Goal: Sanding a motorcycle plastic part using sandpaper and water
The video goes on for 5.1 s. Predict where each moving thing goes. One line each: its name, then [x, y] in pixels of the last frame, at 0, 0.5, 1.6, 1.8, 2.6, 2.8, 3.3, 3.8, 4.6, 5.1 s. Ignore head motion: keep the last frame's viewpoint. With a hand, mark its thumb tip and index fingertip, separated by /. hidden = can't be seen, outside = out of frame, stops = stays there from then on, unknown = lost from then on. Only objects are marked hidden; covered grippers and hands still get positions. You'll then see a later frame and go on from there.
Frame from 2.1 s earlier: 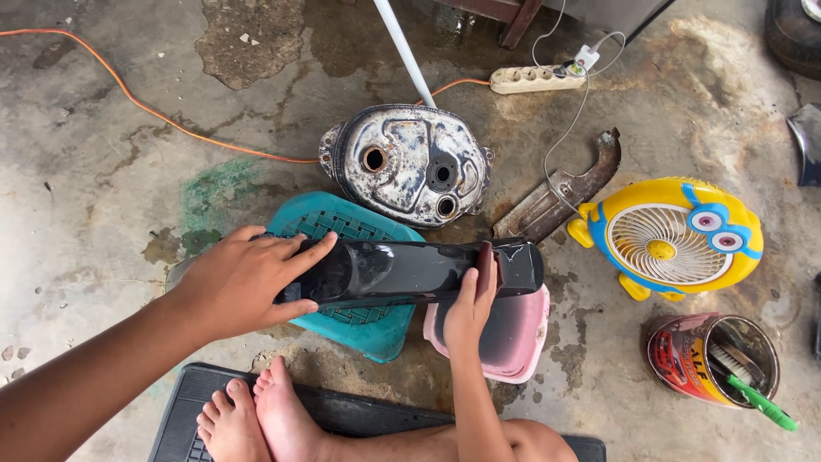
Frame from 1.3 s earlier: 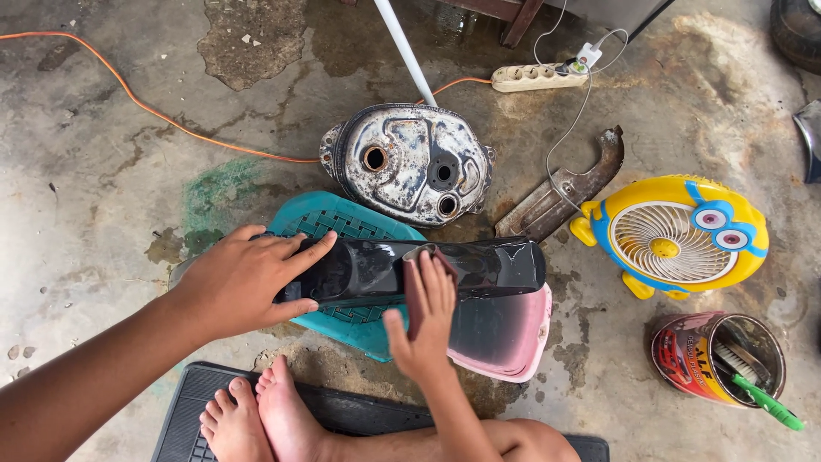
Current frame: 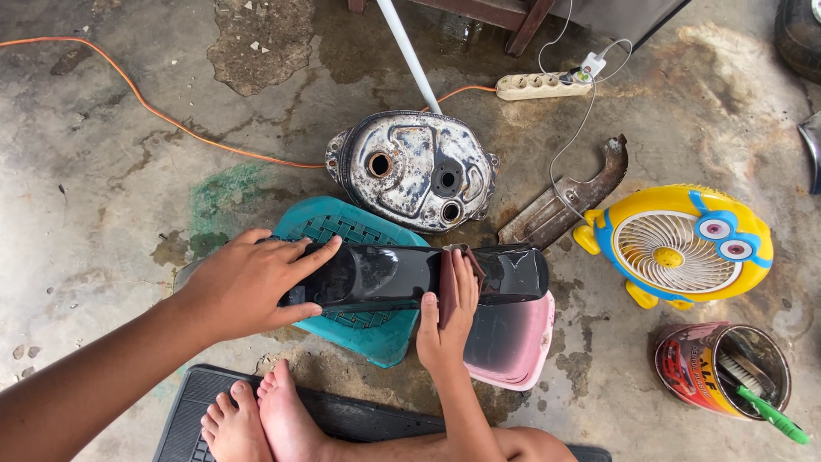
reddish-brown sandpaper: [458, 281] [458, 282] [456, 282] [456, 283] [481, 276] [431, 287] [420, 290] [521, 285] [477, 323] hidden
left hand: [319, 307]/[338, 245] [319, 308]/[338, 245] [321, 306]/[338, 244] [320, 306]/[337, 244] [319, 306]/[339, 244] [320, 309]/[339, 245] [318, 307]/[337, 245] [321, 305]/[341, 242] [322, 300]/[345, 235] [311, 304]/[325, 232]
right hand: [432, 292]/[452, 255] [426, 292]/[454, 257] [426, 291]/[454, 256] [426, 291]/[454, 257] [468, 286]/[483, 258] [396, 315]/[417, 267] [388, 321]/[406, 271] [503, 280]/[509, 283] [507, 300]/[483, 299] [524, 290]/[507, 287]

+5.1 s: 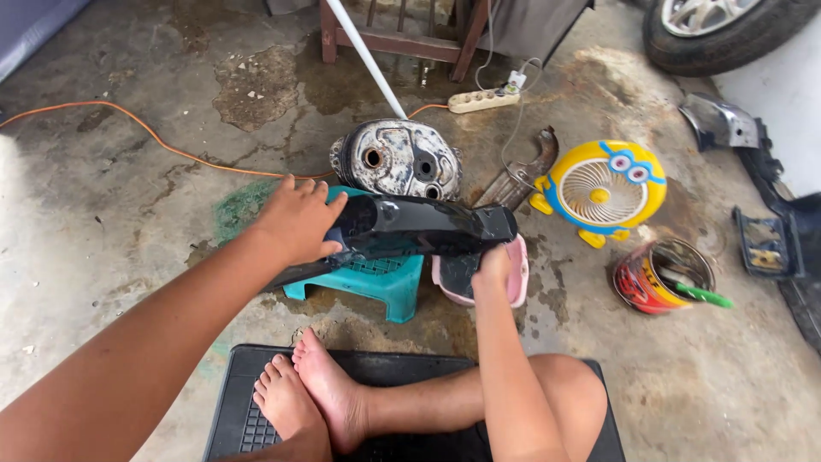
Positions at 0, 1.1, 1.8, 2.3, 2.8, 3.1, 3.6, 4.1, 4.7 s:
black plastic motorcycle fender: [375, 227] [368, 228] [362, 222] [358, 233] stops
reddish-brown sandpaper: hidden [438, 222] [441, 212] [384, 205] [395, 202] [389, 195] [386, 198] [414, 200] [438, 206]
left hand: [340, 250]/[343, 196] [352, 247]/[333, 198] [362, 253]/[351, 199] [360, 263]/[354, 208] stops
right hand: [497, 241]/[484, 246] [423, 224]/[425, 199] [433, 223]/[435, 199] [372, 229]/[372, 201] [383, 218]/[382, 197] [376, 212]/[376, 191] [377, 216]/[372, 194] [404, 208]/[409, 188] [425, 209]/[434, 194]

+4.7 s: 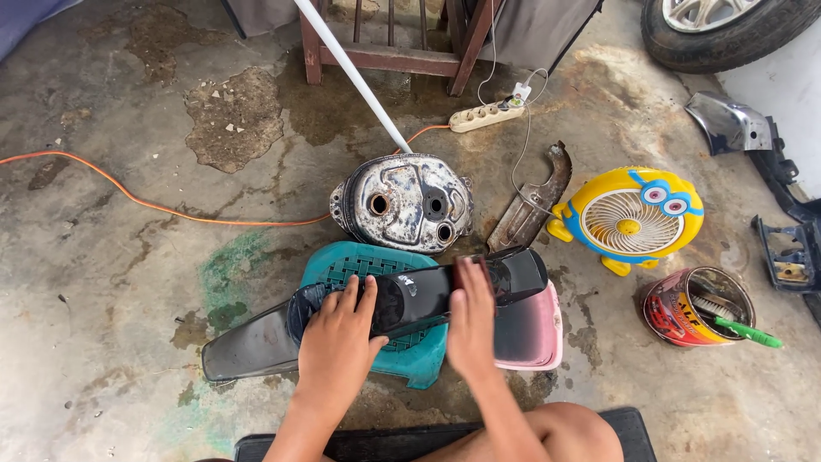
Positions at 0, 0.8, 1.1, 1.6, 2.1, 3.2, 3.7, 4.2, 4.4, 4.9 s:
reddish-brown sandpaper: [472, 280] [471, 276] [430, 298] [417, 292] [430, 287] [417, 288] [421, 292] [431, 287] [453, 286] [429, 307]
right hand: [459, 289]/[463, 260] [463, 285]/[459, 253] [412, 326]/[407, 285] [396, 327]/[390, 282] [409, 312]/[402, 271] [403, 317]/[390, 278] [391, 336]/[399, 275] [404, 328]/[412, 266] [416, 320]/[446, 262] [393, 360]/[419, 285]

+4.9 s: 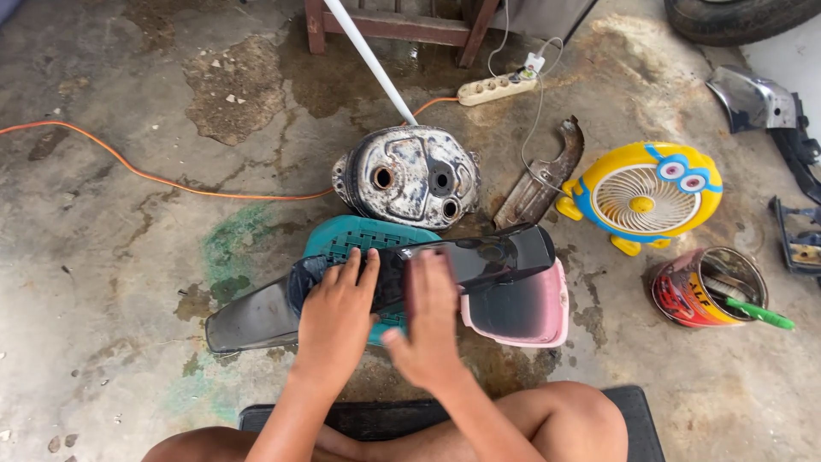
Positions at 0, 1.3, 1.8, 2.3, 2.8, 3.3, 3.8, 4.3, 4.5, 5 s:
reddish-brown sandpaper: [426, 280] [454, 261] [441, 265] [429, 270] [432, 269] [467, 255] [430, 269] [420, 285] [425, 281] [426, 273]
right hand: [388, 332]/[417, 257] [429, 290]/[435, 237] [406, 311]/[418, 245] [386, 322]/[397, 252] [396, 317]/[401, 251] [437, 269]/[446, 229] [394, 311]/[410, 246] [388, 330]/[401, 260] [384, 325]/[405, 255] [394, 314]/[408, 250]

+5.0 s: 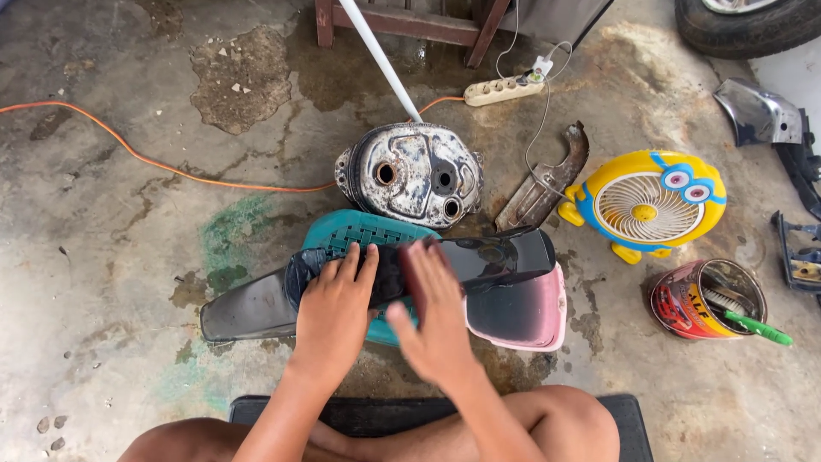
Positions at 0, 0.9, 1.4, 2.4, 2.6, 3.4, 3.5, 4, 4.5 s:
reddish-brown sandpaper: [426, 269] [417, 289] [443, 261] [447, 266] [428, 287] [449, 272] [431, 288] [440, 271] [449, 272]
left hand: [371, 311]/[370, 247] [355, 306]/[371, 248] [369, 309]/[372, 248] [370, 314]/[371, 248] [355, 301]/[371, 248] [370, 314]/[371, 248] [361, 307]/[372, 248] [370, 316]/[371, 249] [370, 317]/[372, 249]
right hand: [392, 309]/[409, 246] [372, 330]/[400, 266] [408, 280]/[424, 237] [405, 286]/[433, 238] [376, 320]/[414, 261] [398, 296]/[452, 250] [373, 322]/[432, 263] [396, 301]/[428, 241] [403, 293]/[437, 242]

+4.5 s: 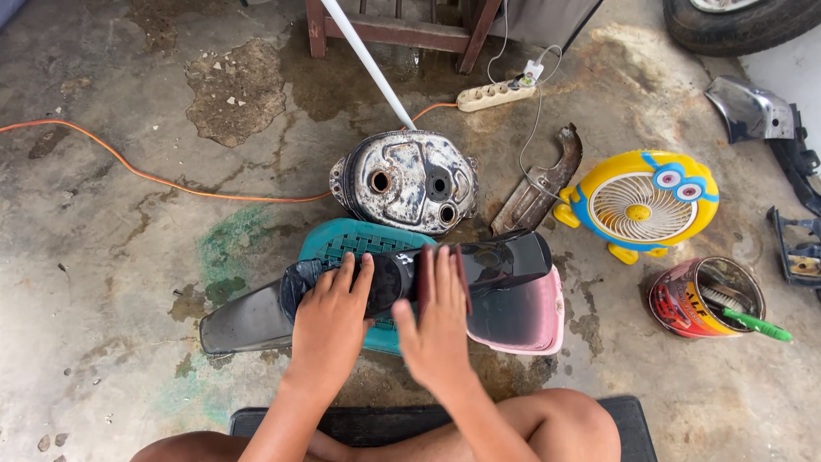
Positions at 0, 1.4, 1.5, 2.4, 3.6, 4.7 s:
reddish-brown sandpaper: [443, 278] [447, 275] [424, 288] [446, 266] [424, 285] [417, 284]
left hand: [368, 325]/[367, 257] [368, 324]/[367, 257] [360, 311]/[367, 256] [368, 322]/[368, 256] [362, 313]/[367, 257] [354, 302]/[367, 257]
right hand: [397, 301]/[430, 249] [402, 292]/[438, 247] [376, 322]/[409, 264] [411, 279]/[433, 238] [380, 317]/[406, 260] [377, 320]/[394, 262]

